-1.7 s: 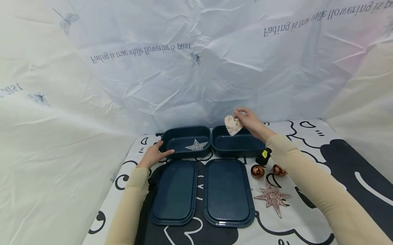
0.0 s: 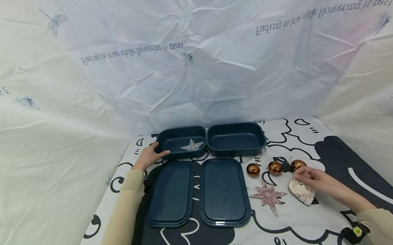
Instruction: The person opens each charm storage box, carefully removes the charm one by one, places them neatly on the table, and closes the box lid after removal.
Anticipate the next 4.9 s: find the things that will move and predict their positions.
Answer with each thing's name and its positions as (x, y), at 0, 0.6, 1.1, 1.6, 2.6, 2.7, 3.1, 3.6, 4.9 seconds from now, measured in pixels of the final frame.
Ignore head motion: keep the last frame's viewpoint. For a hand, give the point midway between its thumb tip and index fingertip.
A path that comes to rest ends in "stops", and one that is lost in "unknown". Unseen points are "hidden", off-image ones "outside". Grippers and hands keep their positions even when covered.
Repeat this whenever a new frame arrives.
right hand: (297, 177) (301, 182) (309, 181) (315, 175) (276, 126) (269, 124) (242, 119) (213, 120) (199, 145)

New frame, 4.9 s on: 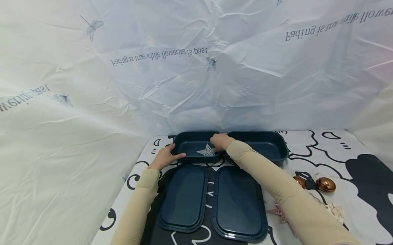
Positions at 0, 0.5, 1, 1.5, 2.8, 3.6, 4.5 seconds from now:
white five-pointed star charm: (208, 151) (208, 151) (207, 152) (206, 150) (210, 117) (238, 112) (309, 109)
right hand: (216, 150) (216, 151) (215, 152) (214, 150) (221, 117) (250, 113) (326, 112)

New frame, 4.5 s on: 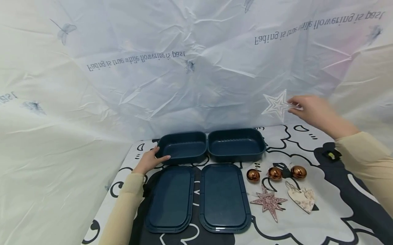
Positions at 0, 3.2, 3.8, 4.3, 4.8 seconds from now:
white five-pointed star charm: (277, 105) hidden hidden (349, 190) (349, 190)
left hand: (164, 153) (164, 153) (164, 153) (162, 144) (181, 149)

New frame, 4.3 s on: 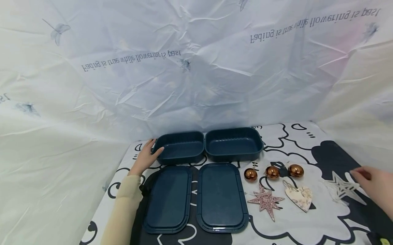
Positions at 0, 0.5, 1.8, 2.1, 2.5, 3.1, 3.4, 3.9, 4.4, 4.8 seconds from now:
left hand: (159, 144) (178, 148) (223, 217) (223, 223) (224, 224) (224, 226) (224, 226) (224, 227) (223, 222) (220, 214)
right hand: (361, 174) (302, 162) (240, 220) (241, 223) (242, 224) (243, 226) (244, 224) (243, 217) (240, 201) (237, 193)

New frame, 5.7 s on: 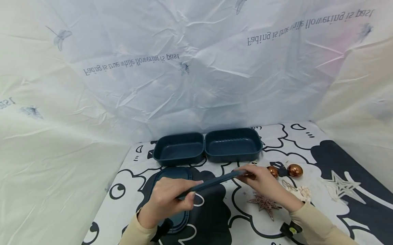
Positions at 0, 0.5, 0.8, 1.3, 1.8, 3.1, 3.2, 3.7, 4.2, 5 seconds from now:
dark blue box lid: (212, 182) (211, 157) (211, 135) (221, 119) (225, 124) (231, 141) (232, 141) (232, 142) (233, 142) (239, 141)
dark blue storage box: (233, 145) (233, 145) (233, 145) (233, 145) (233, 145) (233, 145) (233, 145) (233, 145) (233, 158) (239, 158)
left hand: (198, 191) (180, 168) (172, 143) (181, 123) (197, 126) (212, 148) stops
right hand: (238, 177) (236, 161) (244, 141) (259, 121) (261, 124) (260, 139) (260, 139) (261, 142) (261, 141) (269, 140)

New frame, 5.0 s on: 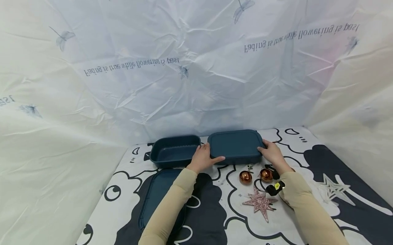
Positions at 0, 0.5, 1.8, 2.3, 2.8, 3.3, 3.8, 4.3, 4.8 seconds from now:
dark blue box lid: (157, 196) (157, 196) (157, 196) (157, 196) (157, 196) (157, 196) (157, 196) (165, 198) (166, 198)
left hand: (217, 151) (218, 151) (217, 149) (196, 143) (155, 154) (150, 169) (158, 171) stops
right hand: (264, 143) (264, 143) (263, 142) (255, 133) (215, 151) (185, 196) (173, 233) stops

